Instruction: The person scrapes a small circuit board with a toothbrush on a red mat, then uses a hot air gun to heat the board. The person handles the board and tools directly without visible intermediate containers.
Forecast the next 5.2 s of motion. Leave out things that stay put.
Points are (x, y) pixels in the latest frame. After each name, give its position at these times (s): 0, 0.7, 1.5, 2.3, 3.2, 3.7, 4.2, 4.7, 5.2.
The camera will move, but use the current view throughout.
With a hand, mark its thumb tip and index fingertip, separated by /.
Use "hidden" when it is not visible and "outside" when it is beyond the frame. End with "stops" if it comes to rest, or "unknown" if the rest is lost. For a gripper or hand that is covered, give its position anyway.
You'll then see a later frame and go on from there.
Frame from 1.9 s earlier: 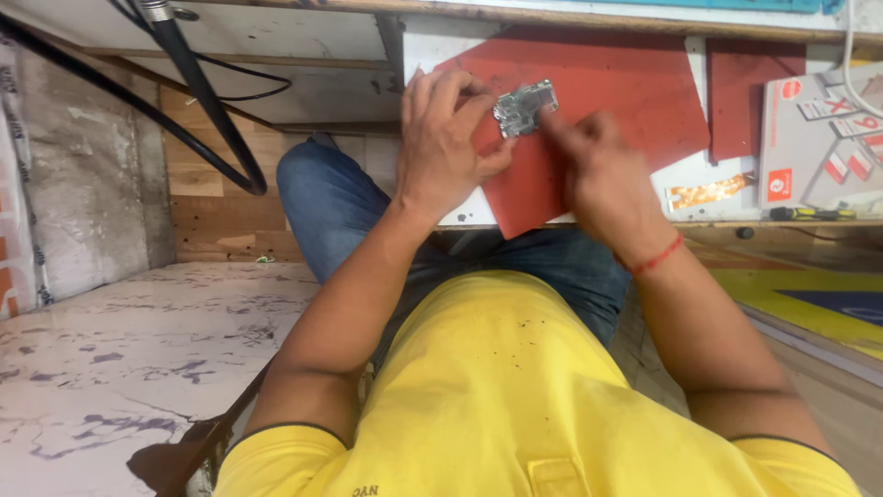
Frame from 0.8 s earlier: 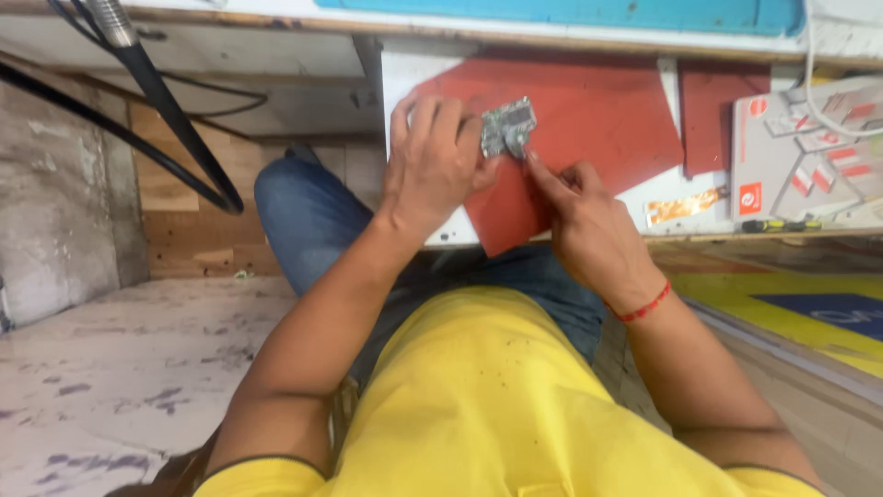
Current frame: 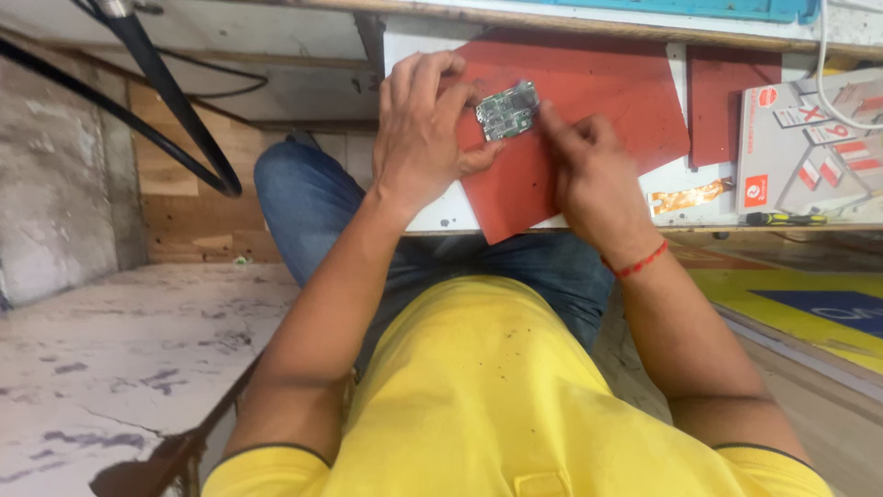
toothbrush: (533, 97) (490, 103) (493, 135) (524, 95) (504, 144) (515, 120) (535, 94) (534, 80) (545, 91)
left hand: (489, 147)/(471, 103) (490, 149)/(471, 110) (487, 151)/(471, 105) (491, 151)/(472, 110) (494, 157)/(472, 106) (497, 156)/(477, 107) (497, 154)/(476, 112) (500, 151)/(475, 114) (502, 155)/(480, 119)
right hand: (563, 174)/(531, 123) (543, 187)/(507, 134) (561, 176)/(519, 131) (560, 174)/(527, 127) (549, 174)/(516, 119) (557, 169)/(525, 117) (573, 173)/(543, 120) (569, 154)/(539, 106) (581, 177)/(545, 120)

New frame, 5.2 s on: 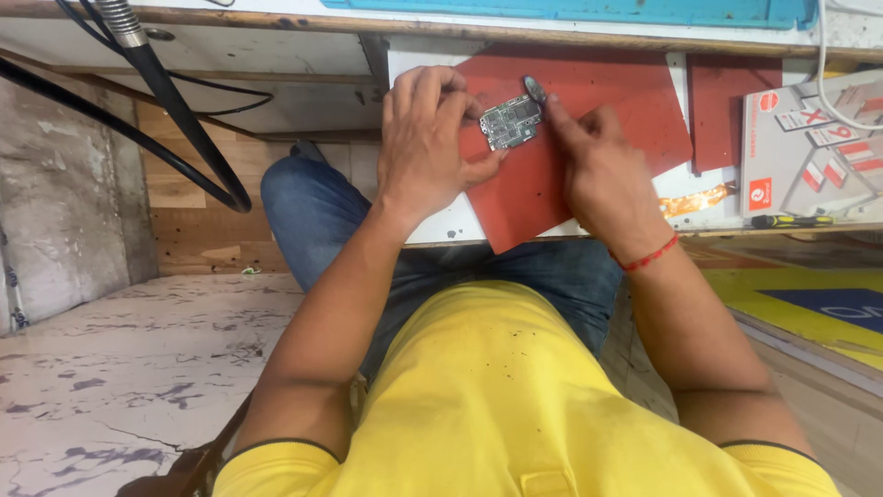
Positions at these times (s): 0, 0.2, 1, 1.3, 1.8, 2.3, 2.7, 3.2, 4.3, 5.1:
toothbrush: (537, 92) (531, 83) (511, 123) (504, 132) (510, 132) (507, 131) (526, 98) (521, 115) (507, 144) (536, 99)
left hand: (496, 157)/(473, 122) (495, 155)/(473, 117) (491, 153)/(480, 106) (493, 147)/(481, 99) (502, 151)/(484, 105) (505, 154)/(477, 116) stops
right hand: (575, 177)/(538, 122) (565, 171)/(530, 120) (551, 174)/(518, 120) (547, 183)/(512, 128) (568, 178)/(536, 127) (560, 164)/(526, 118) (565, 161)/(536, 114) (567, 164)/(535, 115) (561, 177)/(524, 125) (568, 182)/(539, 130)

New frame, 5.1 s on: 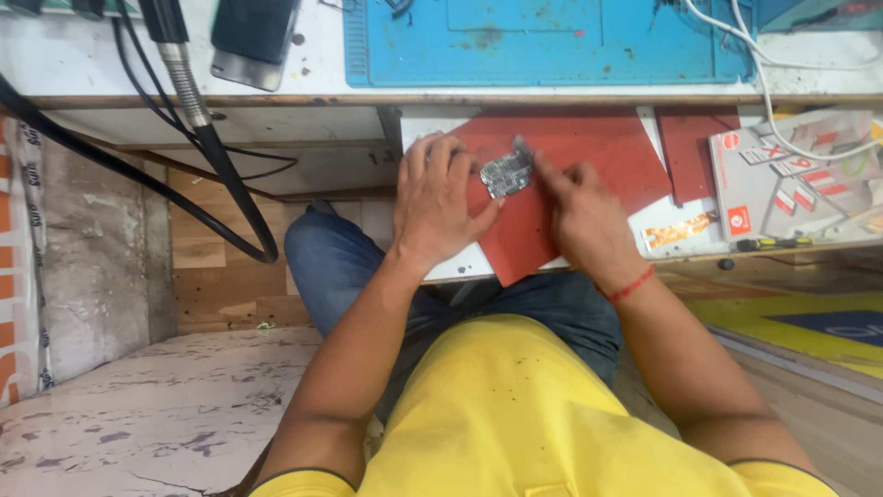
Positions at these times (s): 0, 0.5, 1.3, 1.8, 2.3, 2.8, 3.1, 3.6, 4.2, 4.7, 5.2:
toothbrush: (524, 148) (533, 143) (503, 187) (503, 187) (497, 175) (520, 151) (502, 184) (500, 185) (511, 160) (516, 150) (526, 149)
right hand: (560, 219)/(529, 174) (567, 214)/(536, 171) (554, 226)/(520, 182) (545, 228)/(513, 177) (543, 221)/(511, 177) (551, 213)/(522, 168) (547, 219)/(515, 175) (550, 221)/(518, 177) (545, 225)/(517, 178) (553, 216)/(523, 171) (564, 212)/(533, 169)

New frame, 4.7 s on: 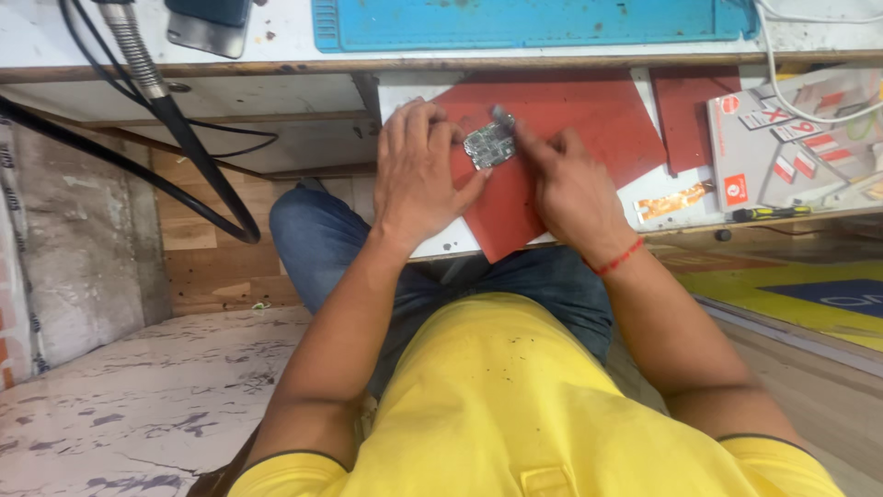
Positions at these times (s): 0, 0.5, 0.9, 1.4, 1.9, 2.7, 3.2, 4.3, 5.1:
toothbrush: (505, 120) (515, 119) (510, 118) (512, 116) (508, 115) (494, 164) (488, 161) (497, 152) (506, 130)

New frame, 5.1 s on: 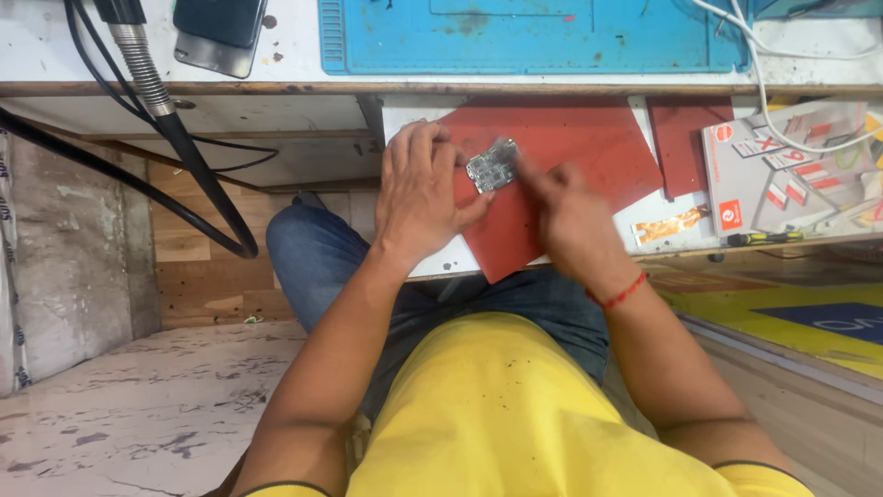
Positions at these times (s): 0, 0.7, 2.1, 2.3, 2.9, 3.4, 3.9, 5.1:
toothbrush: (506, 152) (484, 187) (497, 168) (514, 163) (503, 161) (498, 156) (503, 157) (505, 139)
right hand: (549, 215)/(514, 168) (536, 216)/(504, 173) (530, 206)/(511, 174) (540, 211)/(516, 174) stops

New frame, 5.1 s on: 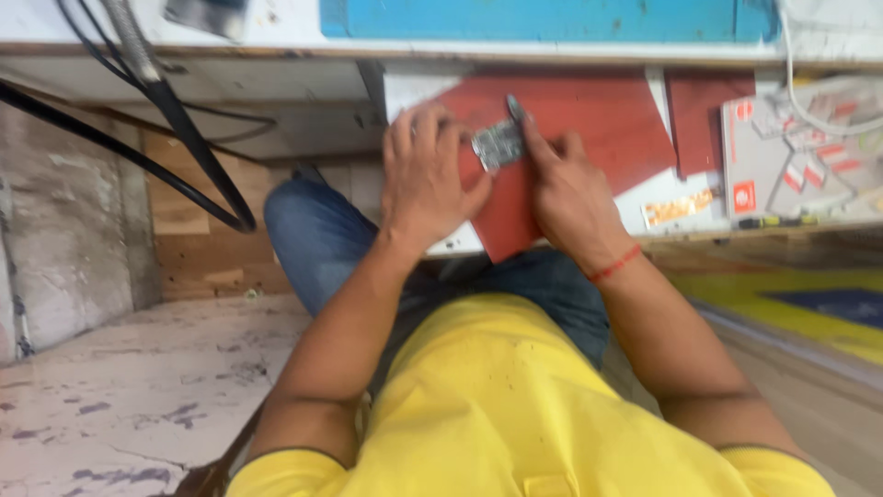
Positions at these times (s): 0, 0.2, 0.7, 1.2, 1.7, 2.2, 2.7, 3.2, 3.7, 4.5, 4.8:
toothbrush: (516, 108) (508, 144) (500, 145) (510, 149) (508, 156) (515, 126) (511, 129) (517, 123) (508, 125) (510, 143) (491, 161)
left hand: (489, 178)/(467, 139) (491, 171)/(467, 133) (488, 174)/(464, 135) (489, 191)/(464, 146) (484, 205)/(460, 167) (488, 186)/(463, 148) (486, 182)/(463, 145) (488, 179)/(468, 144) (487, 179)/(465, 143) (484, 182)/(468, 139) (485, 177)/(469, 133)
right hand: (548, 189)/(524, 127) (544, 188)/(511, 137) (543, 192)/(511, 149) (547, 206)/(517, 159) (545, 219)/(514, 176) (555, 198)/(526, 157) (545, 195)/(513, 153) (553, 191)/(524, 150) (553, 198)/(521, 151) (548, 195)/(517, 150) (546, 199)/(515, 155)

